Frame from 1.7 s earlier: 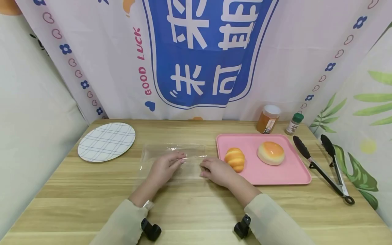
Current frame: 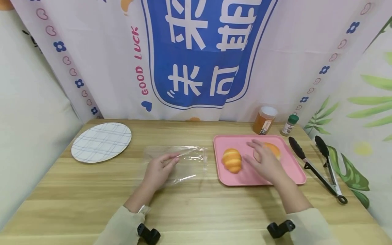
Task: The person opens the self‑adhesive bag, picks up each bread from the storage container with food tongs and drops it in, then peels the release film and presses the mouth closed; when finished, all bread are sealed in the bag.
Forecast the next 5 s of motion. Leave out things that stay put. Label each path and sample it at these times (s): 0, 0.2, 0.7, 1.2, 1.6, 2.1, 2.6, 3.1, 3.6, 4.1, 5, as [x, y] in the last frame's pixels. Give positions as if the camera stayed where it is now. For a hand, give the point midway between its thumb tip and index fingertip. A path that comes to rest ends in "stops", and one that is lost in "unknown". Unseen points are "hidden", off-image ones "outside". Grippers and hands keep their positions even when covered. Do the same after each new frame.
round bun: [271, 151] [271, 151] [271, 151] [271, 151] [271, 151] [271, 151] [266, 152] [240, 151] [208, 166] [190, 170] [187, 171]
black and steel food tongs: [320, 170] [320, 170] [320, 167] [321, 166] [309, 171] [297, 172] [294, 171] [273, 166] [239, 168] [217, 169] [212, 172]
left hand: [174, 157] [173, 157] [174, 157] [175, 157] [175, 157] [176, 158] [176, 158] [178, 160] [180, 162] [181, 163] [188, 163]
right hand: [239, 149] [269, 149] [313, 159] [316, 162] [301, 166] [287, 168] [285, 167] [263, 164] [230, 169] [209, 170] [203, 172]

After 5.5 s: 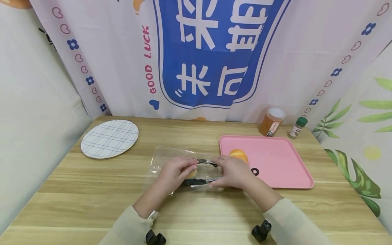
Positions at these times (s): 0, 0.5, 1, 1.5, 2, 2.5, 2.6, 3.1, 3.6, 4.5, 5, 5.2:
clear self-adhesive plastic bag: [183, 170] [181, 171] [181, 172] [178, 173] [178, 174] [179, 175] [180, 174] [180, 173] [182, 174] [175, 170] stops
round bun: [190, 174] [182, 173] [173, 172] [161, 171] [161, 172] [162, 168] stops
black and steel food tongs: [213, 173] [208, 174] [207, 175] [200, 176] [200, 176] [200, 176] [201, 175] [209, 175] [220, 177] [275, 162] [272, 165] [272, 164]
left hand: [193, 165] [194, 165] [195, 167] [194, 168] [194, 169] [191, 167] [191, 166] [192, 168] [191, 167] [185, 161] stops
right hand: [204, 172] [199, 175] [197, 176] [190, 177] [190, 177] [191, 174] [191, 173] [199, 174] [211, 176] [263, 162] stops

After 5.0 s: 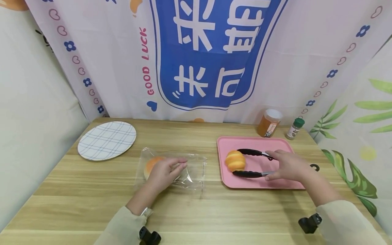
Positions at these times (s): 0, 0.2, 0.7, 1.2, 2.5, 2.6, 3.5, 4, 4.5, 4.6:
striped croissant: [235, 161] [235, 161] [223, 166] [206, 173] [188, 171] stops
black and steel food tongs: [269, 165] [269, 165] [258, 171] [239, 174] [217, 177] [217, 177] [283, 173] [322, 170] [327, 173] [327, 173]
right hand: [259, 164] [258, 164] [249, 170] [231, 174] [209, 176] [209, 176] [274, 169] [317, 165] [321, 166] [321, 166]

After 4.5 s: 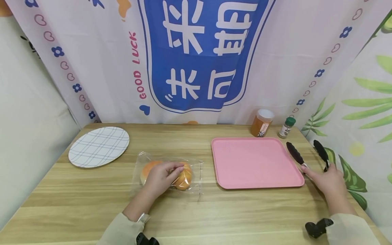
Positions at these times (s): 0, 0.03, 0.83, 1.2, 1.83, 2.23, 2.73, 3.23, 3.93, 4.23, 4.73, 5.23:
clear self-adhesive plastic bag: [168, 175] [168, 175] [168, 175] [168, 175] [168, 177] [167, 179] [167, 182] [169, 189] [170, 187] [174, 183] [189, 160] [190, 155]
round bun: [151, 171] [151, 171] [151, 171] [151, 171] [150, 176] [150, 179] [152, 186] [161, 198] [161, 194] [168, 193] [185, 177] [187, 165]
striped croissant: [183, 176] [183, 176] [183, 176] [183, 176] [185, 175] [185, 174] [184, 174] [182, 176] [180, 175] [183, 167] [189, 153] [192, 149]
left hand: [178, 168] [178, 168] [179, 169] [179, 168] [179, 164] [180, 163] [177, 167] [171, 159] [170, 161] [164, 153] [165, 147] [160, 143]
right hand: [313, 164] [313, 164] [314, 162] [288, 156] [200, 191] [192, 186] [192, 180] [192, 179] [192, 180] [200, 170] [204, 153] [217, 144]

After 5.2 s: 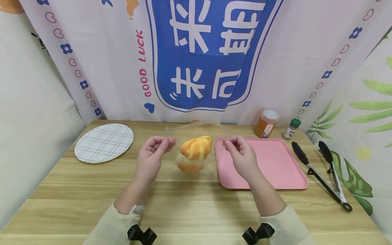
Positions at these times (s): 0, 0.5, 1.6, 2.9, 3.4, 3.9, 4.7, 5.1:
clear self-adhesive plastic bag: [194, 154] [194, 155] [196, 160] stops
round bun: [190, 163] [190, 168] [194, 175] [194, 177] stops
striped croissant: [196, 148] [196, 151] [198, 154] stops

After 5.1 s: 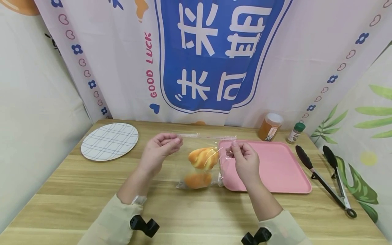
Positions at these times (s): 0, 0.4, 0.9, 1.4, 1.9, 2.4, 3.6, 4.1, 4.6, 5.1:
striped croissant: [203, 158] [203, 158] [197, 162] [200, 164] [200, 164] [199, 165] [205, 164] stops
thin release film strip: hidden hidden hidden hidden hidden hidden [209, 132] [227, 132] [245, 135] [261, 138]
left hand: [173, 139] [174, 139] [176, 141] [179, 143] [179, 144] [181, 144] [178, 138] stops
right hand: [226, 146] [224, 138] [176, 139] [176, 138] [178, 138] [182, 137] [214, 129] [239, 128] [262, 129] [283, 133]

